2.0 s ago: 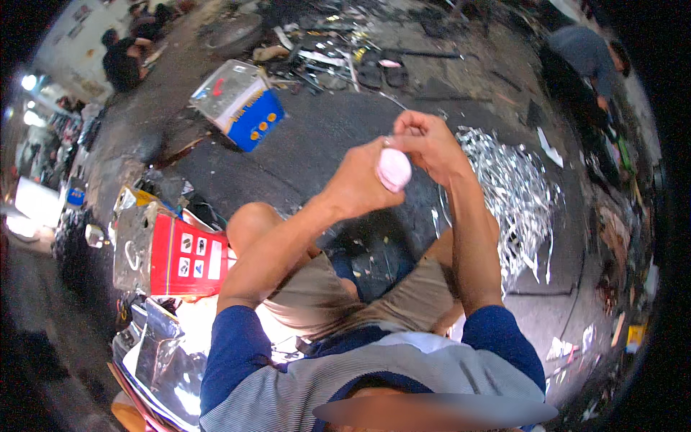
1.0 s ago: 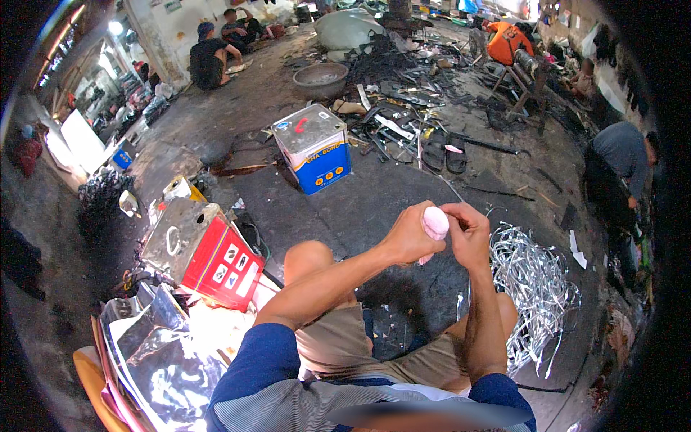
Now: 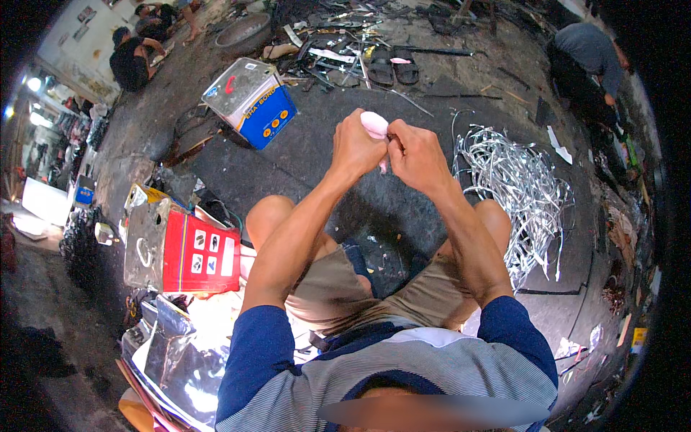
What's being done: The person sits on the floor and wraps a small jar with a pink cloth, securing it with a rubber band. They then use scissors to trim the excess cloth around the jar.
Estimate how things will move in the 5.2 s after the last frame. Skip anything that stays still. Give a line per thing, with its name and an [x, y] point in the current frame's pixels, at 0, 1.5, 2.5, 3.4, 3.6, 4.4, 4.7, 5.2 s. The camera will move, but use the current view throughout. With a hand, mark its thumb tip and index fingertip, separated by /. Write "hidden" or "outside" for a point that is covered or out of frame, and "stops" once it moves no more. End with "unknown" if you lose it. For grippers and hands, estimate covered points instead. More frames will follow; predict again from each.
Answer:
small jar covered with pink cloth: [374, 127] [395, 115] [404, 185] [347, 127] [327, 134] [414, 177] [442, 200] [392, 168]
thin black rubber band: hidden hidden [410, 155] [368, 149] [376, 152] [417, 171] [432, 178] [412, 152]
left hand: [387, 136]/[373, 128] [401, 123]/[387, 109] [393, 190]/[398, 169] [354, 144]/[343, 131] [349, 132]/[344, 113] [413, 195]/[416, 184] [433, 217]/[435, 184] [409, 169]/[414, 154]
right hand: [393, 140]/[392, 133] [398, 107]/[410, 126] [403, 130]/[409, 127] [388, 198]/[396, 193] [394, 201]/[394, 193] [380, 143]/[399, 146] [385, 72]/[408, 99] [450, 112]/[457, 135]

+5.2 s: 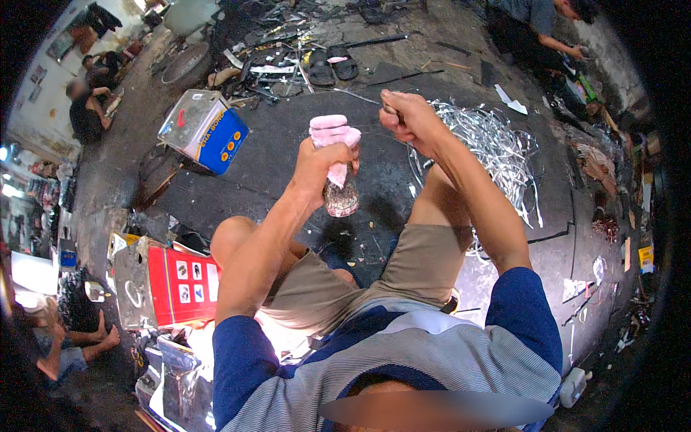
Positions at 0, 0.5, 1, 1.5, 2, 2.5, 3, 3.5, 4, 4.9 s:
small jar covered with pink cloth: [337, 157] [347, 135] [387, 171] [352, 141] [381, 141] [404, 151] [371, 158] [381, 152] [385, 142] [368, 187]
thin black rubber band: [354, 138] [351, 141] [380, 170] [380, 157] [379, 144] [379, 130] [370, 135] [362, 139] [367, 144] [377, 154]
left hand: [353, 153]/[355, 139] [364, 149]/[358, 140] [387, 193]/[380, 179] [381, 157]/[365, 134] [390, 159]/[362, 123] [366, 132]/[366, 129] [318, 127]/[328, 137] [317, 120]/[322, 135] [358, 128]/[353, 126] [356, 198]/[359, 171]
right hand: [382, 92]/[393, 111] [360, 155]/[371, 154] [355, 151]/[365, 136] [356, 112]/[368, 115] [377, 110]/[371, 119] [426, 103]/[415, 121] [380, 122]/[372, 133] [399, 108]/[387, 117] [401, 102]/[391, 118] [385, 131]/[380, 147]

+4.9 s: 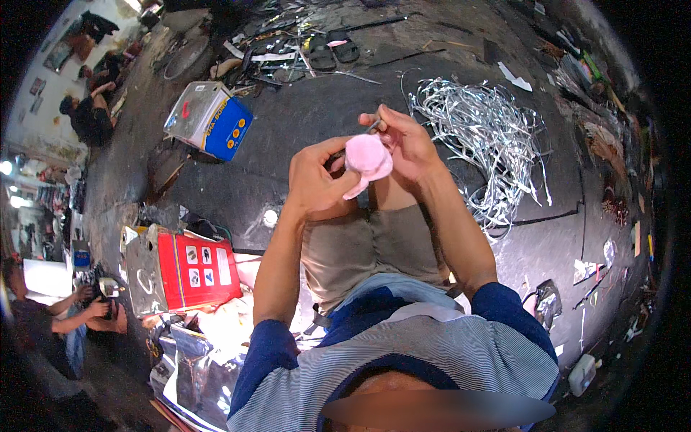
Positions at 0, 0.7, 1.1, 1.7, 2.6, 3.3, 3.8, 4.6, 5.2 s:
small jar covered with pink cloth: [367, 160] [366, 163] [346, 141] [345, 143] [364, 140] [376, 152] [377, 152] [385, 129] [395, 149]
thin black rubber band: [374, 126] [352, 118] [340, 113] [338, 119] [370, 116] [376, 120] [386, 124] [385, 110] hidden
left hand: [355, 171]/[357, 144] [371, 177]/[336, 173] [327, 121]/[334, 129] [322, 124]/[332, 124] [358, 112]/[352, 131] [364, 119]/[366, 113] [358, 110]/[351, 106] [376, 105]/[377, 112] [389, 120]/[392, 127]
right hand: [380, 104]/[377, 120] [351, 116]/[368, 135] [356, 89]/[356, 107] [357, 95]/[358, 116] [389, 128]/[392, 124] [401, 146]/[405, 139] [402, 140]/[407, 132] [396, 100]/[408, 109] [403, 115]/[411, 125]

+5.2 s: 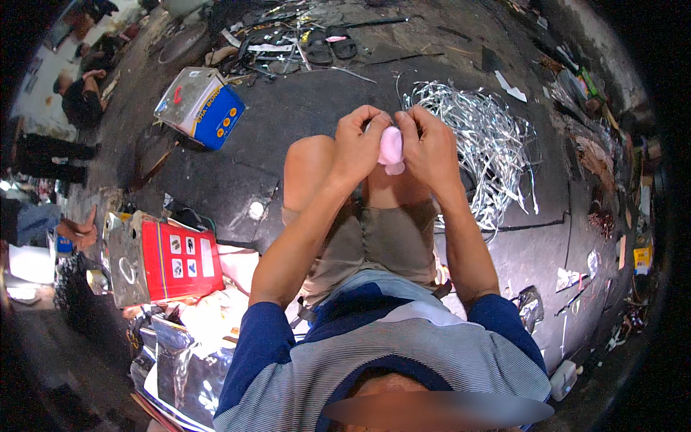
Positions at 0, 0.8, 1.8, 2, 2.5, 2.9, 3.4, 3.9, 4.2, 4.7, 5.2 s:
small jar covered with pink cloth: [390, 148] [381, 178] [377, 166] [378, 164] [381, 164] [378, 162] [382, 161] [387, 165] [389, 166] [391, 150] [357, 165]
thin black rubber band: hidden hidden hidden hidden [366, 134] [366, 154] [369, 156] [383, 155] [384, 158] [370, 157] [356, 156]
left hand: [386, 119]/[389, 126] [376, 150]/[370, 152] [365, 144]/[356, 151] [365, 142]/[354, 144] [366, 132]/[367, 146] [357, 157]/[351, 163] [351, 153]/[349, 169] [369, 138]/[372, 154] [372, 145]/[374, 159] [367, 116]/[361, 138] [350, 143]/[344, 148]
right hand: [401, 115]/[408, 126] [374, 133]/[381, 140] [382, 148]/[372, 139] [382, 145]/[376, 139] [371, 139]/[375, 142] [383, 136]/[387, 141] [385, 128]/[393, 145] [370, 139]/[385, 151] [378, 144]/[393, 151] [384, 117]/[400, 124] [365, 143]/[375, 165]

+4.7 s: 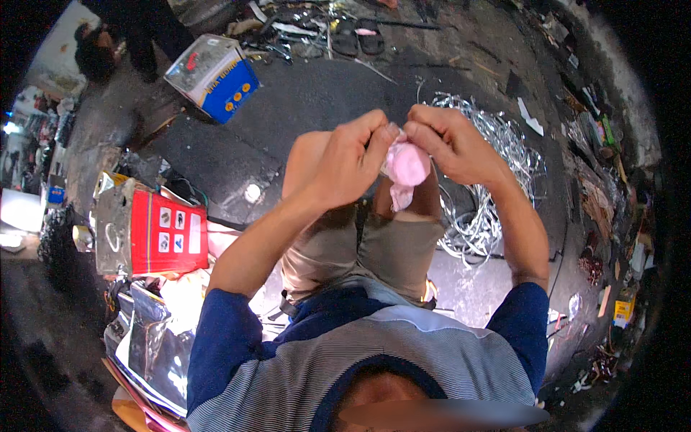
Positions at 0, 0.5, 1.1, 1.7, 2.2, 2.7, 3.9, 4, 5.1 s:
small jar covered with pink cloth: [406, 165] [367, 172] [369, 175] [365, 178] [375, 177] [370, 180] [368, 188] [368, 187] [374, 171]
thin black rubber band: [382, 166] [368, 163] [365, 174] [368, 173] [371, 170] [374, 166] [371, 180] [371, 179] [369, 174]
left hand: [389, 124]/[377, 145] [364, 148]/[356, 152] [348, 165]/[347, 161] [364, 157]/[368, 152] [372, 163]/[370, 156] [368, 159]/[365, 164] [372, 167]/[365, 176] [372, 165]/[365, 174] [356, 150]/[363, 155]
right hand: [406, 129]/[421, 139] [380, 151]/[385, 175] [380, 152]/[384, 177] [369, 188]/[378, 187] [374, 142]/[372, 156] [383, 163]/[388, 136] [379, 177]/[384, 163] [379, 175]/[384, 162] [387, 182]/[396, 178]

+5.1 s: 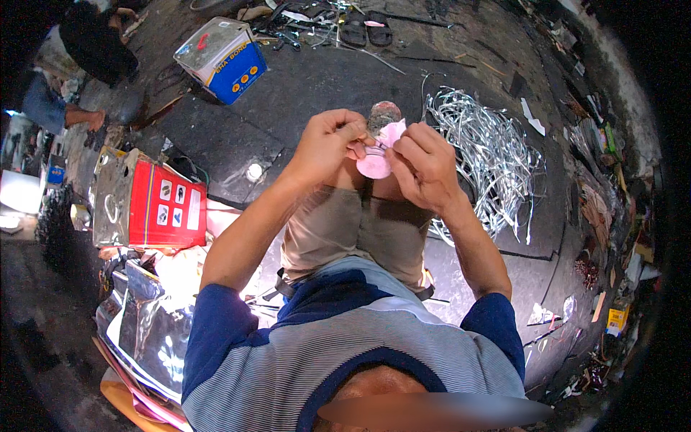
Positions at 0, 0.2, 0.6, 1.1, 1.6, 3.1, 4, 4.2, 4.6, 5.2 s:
thin black rubber band: [375, 149] [377, 151] hidden hidden hidden [387, 133] stops
left hand: [363, 126]/[369, 132] [351, 132]/[360, 140] [347, 126]/[355, 135] [372, 134]/[362, 153] [370, 131]/[372, 130] [379, 129]/[374, 131] [380, 119]/[380, 123] [379, 121]/[378, 128] [376, 121]/[378, 127] [379, 123]/[375, 120]
right hand: [392, 156]/[400, 153] [398, 161]/[406, 161] [389, 149]/[386, 158] [389, 153]/[396, 154] [379, 143]/[383, 135] [391, 135]/[387, 135] [397, 137]/[397, 129] [401, 133]/[401, 126] [399, 129]/[398, 120] [399, 135]/[395, 127]

